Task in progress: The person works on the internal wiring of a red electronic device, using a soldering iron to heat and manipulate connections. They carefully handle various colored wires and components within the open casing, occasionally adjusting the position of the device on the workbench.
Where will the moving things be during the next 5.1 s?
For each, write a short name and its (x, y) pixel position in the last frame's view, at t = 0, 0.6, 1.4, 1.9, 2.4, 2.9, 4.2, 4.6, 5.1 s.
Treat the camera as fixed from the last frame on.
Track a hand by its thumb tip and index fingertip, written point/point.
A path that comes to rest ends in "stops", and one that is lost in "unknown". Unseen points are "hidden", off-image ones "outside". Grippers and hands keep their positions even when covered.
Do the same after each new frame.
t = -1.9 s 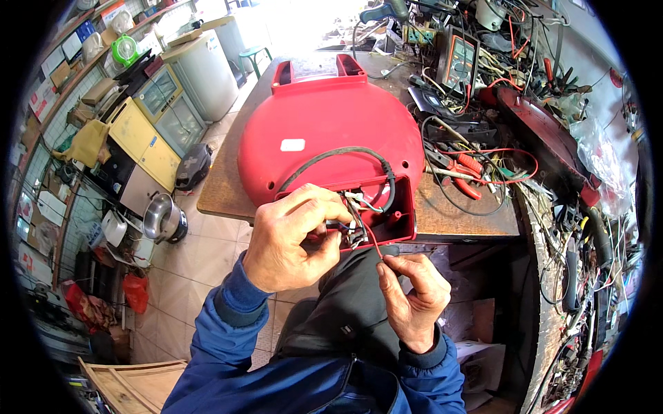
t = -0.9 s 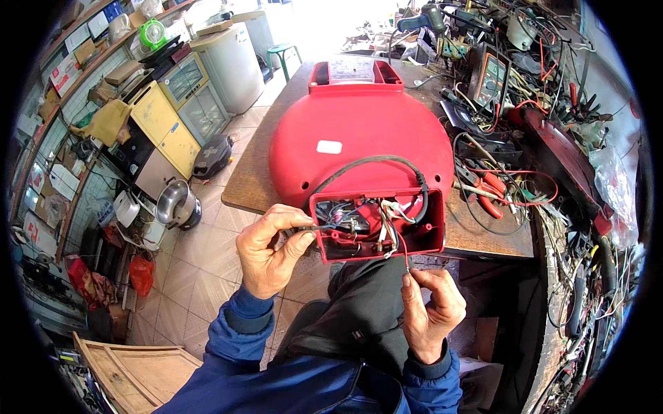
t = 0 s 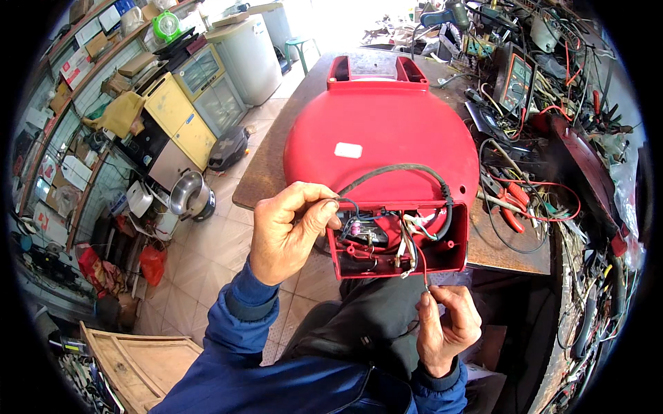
blue wire with terminal: (353, 207) (362, 197) (361, 224) (364, 224) (355, 215) (366, 192) stops
left hand: (331, 202)/(334, 198) (343, 194)/(342, 193) (352, 231)/(347, 219) (351, 230)/(348, 217) (337, 216)/(332, 207) (339, 176)/(347, 170) stops

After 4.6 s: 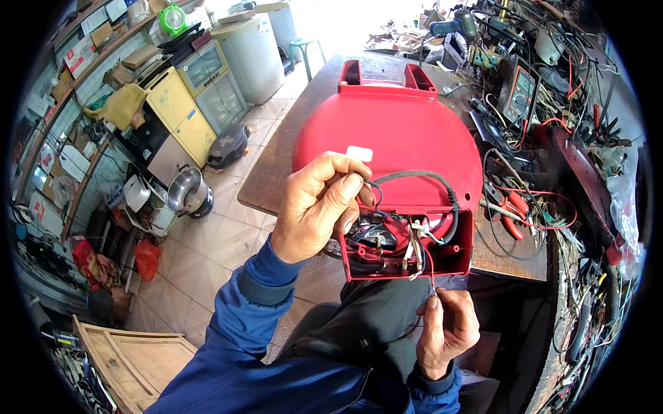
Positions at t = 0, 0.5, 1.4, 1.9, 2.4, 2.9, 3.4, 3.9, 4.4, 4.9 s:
blue wire with terminal: (379, 194) (380, 195) (384, 198) (385, 213) (389, 239) (394, 240) (395, 236) (397, 222) (385, 236) (392, 245)
black wire with terminal: (422, 258) (422, 258) (423, 248) (428, 251) (432, 252) (432, 255) (429, 254) (430, 254) (432, 251) (437, 250)
left hand: (353, 175)/(366, 173) (354, 177)/(365, 174) (360, 185)/(369, 180) (360, 198)/(369, 192) (367, 232)/(378, 227) (395, 254)/(401, 231) (389, 241)/(402, 236) (383, 234)/(395, 215) (369, 242)/(380, 235) (383, 266)/(397, 264)
right hand: (432, 296)/(438, 293) (429, 297)/(438, 290) (420, 285)/(421, 261) (430, 275)/(436, 266) (439, 271)/(446, 264) (437, 269)/(449, 261) (433, 271)/(448, 264) (437, 269)/(447, 259) (439, 266)/(451, 257) (439, 257)/(452, 251)

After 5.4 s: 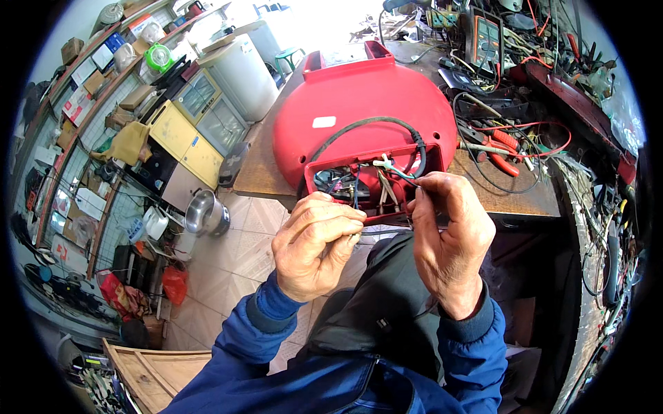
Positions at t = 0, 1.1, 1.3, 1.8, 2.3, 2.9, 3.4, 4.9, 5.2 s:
red-tipped multimeter probe: (485, 148) (485, 148) (485, 148) (485, 148) (485, 148) (485, 148) (485, 148) (481, 147) (513, 144)
blue wire with terminal: (356, 194) (392, 216) (381, 212) (357, 197) (356, 178) (355, 184) (354, 172) stops
black wire with terminal: (405, 178) (423, 192) (421, 194) (406, 189) (396, 197) stops
left hand: (359, 231)/(356, 224) (383, 254)/(385, 235) (376, 248)/(378, 225) (369, 221)/(355, 208) (352, 186)/(348, 172) (354, 197)/(350, 184) (334, 187)/(332, 169) (332, 191)/(331, 178) (333, 193)/(330, 179)
right hand: (419, 199)/(424, 186) (453, 221)/(456, 213) (445, 218)/(453, 211) (420, 218)/(428, 208) (427, 248)/(449, 224) (495, 214)/(499, 213) (489, 204)/(500, 180) (504, 160)/(502, 125) (523, 152)/(522, 124)

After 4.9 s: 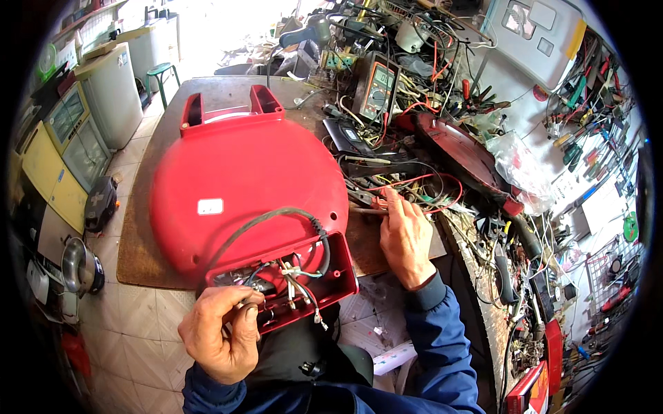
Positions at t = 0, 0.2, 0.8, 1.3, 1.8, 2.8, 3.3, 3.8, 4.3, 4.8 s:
red-tipped multimeter probe: (371, 211) (405, 209) (417, 185) (455, 182) (437, 371) (393, 372) (428, 238) (404, 235) (404, 230) (410, 235)
black-tipped multimeter probe: (368, 159) (368, 159) (395, 152) (419, 147) (342, 375) (359, 371) (410, 218) (403, 217) (400, 215) (407, 219)
blue wire with terminal: (255, 274) (255, 271) (252, 274) (260, 271) (264, 277) (264, 277) (257, 262) (251, 245) stops
left hand: (245, 302)/(241, 290) (247, 304)/(241, 291) (249, 304)/(240, 292) (262, 300)/(255, 289) (349, 402)/(306, 366) (365, 376)/(365, 368) (287, 310)/(275, 295) (244, 232)/(252, 205) (245, 224)/(261, 218) (240, 227)/(260, 217)
right hand: (391, 218)/(391, 187) (411, 211)/(414, 188) (421, 180)/(419, 161) (457, 183)/(456, 171) (411, 325)/(403, 314) (382, 356)/(363, 344) (411, 211)/(406, 211) (383, 222)/(383, 226) (397, 212)/(392, 212) (400, 221)/(398, 212)

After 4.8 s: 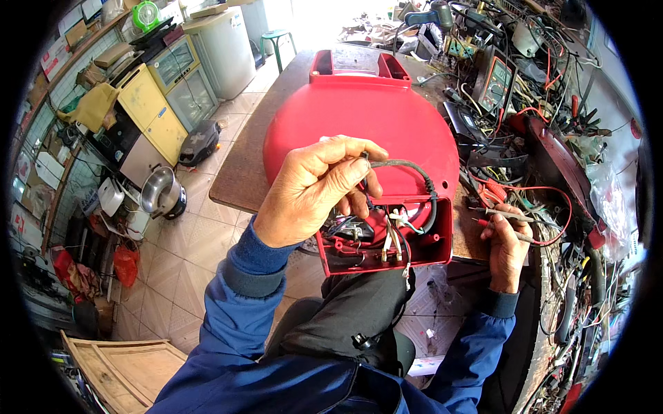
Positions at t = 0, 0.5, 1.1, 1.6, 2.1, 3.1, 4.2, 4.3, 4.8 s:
red-tipped multimeter probe: (504, 231) (506, 231) (505, 232) (506, 232) (505, 232) (506, 225) (483, 208) stops
black-tipped multimeter probe: (506, 214) (507, 216) (507, 215) (507, 215) (507, 216) (509, 208) (474, 180) (472, 180) (473, 186)
blue wire with terminal: (366, 188) (367, 189) (366, 189) (366, 190) (366, 191) (383, 190) (396, 182) stops
left hand: (364, 160)/(382, 159) (366, 162)/(381, 163) (366, 163)/(381, 163) (366, 166)/(382, 165) (365, 166)/(381, 164) (390, 173)/(408, 168) (396, 187)/(406, 177) stops
right hand: (498, 215)/(499, 206) (502, 213)/(499, 206) (502, 213)/(500, 205) (502, 213)/(499, 206) (502, 213)/(499, 206) (508, 206)/(501, 199) (474, 178)/(459, 169) (474, 179)/(458, 170) (470, 180)/(453, 172)

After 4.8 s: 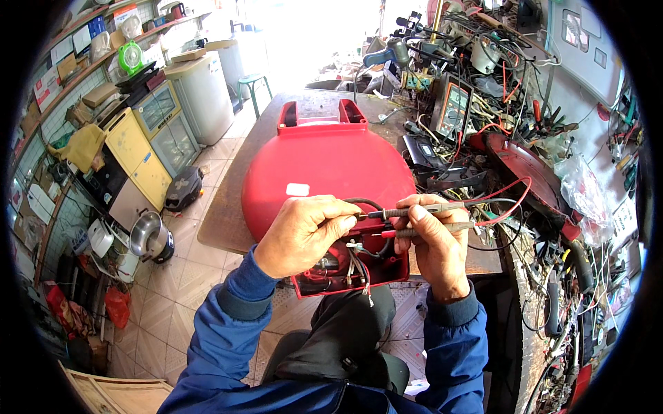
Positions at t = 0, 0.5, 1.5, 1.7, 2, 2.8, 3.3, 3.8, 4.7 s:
red-tipped multimeter probe: (427, 230) (430, 221) (420, 304) (425, 310) (421, 314) (408, 309) (408, 311) (410, 311) (422, 309)
black-tipped multimeter probe: (420, 210) (408, 202) (421, 262) stops
blue wire with terminal: (355, 217) (353, 223) (370, 259) stops
red wire with terminal: (365, 272) (365, 272) (365, 272) (365, 284) (368, 288) (358, 271) (358, 270) (360, 268) (367, 278)
left hand: (351, 222)/(358, 213) (350, 227)/(354, 220) (351, 290)/(365, 269) (353, 289)/(371, 271) (360, 290)/(367, 279) (357, 283)/(360, 277) (356, 283)/(360, 277) (355, 282)/(361, 277) (349, 256)/(356, 248)
right hand: (413, 206)/(399, 201) (394, 200)/(385, 205) (404, 304)/(404, 287) (412, 307)/(409, 290) (405, 313)/(400, 292) (381, 305)/(382, 288) (383, 304)/(383, 287) (384, 304)/(384, 287) (401, 306)/(401, 288)

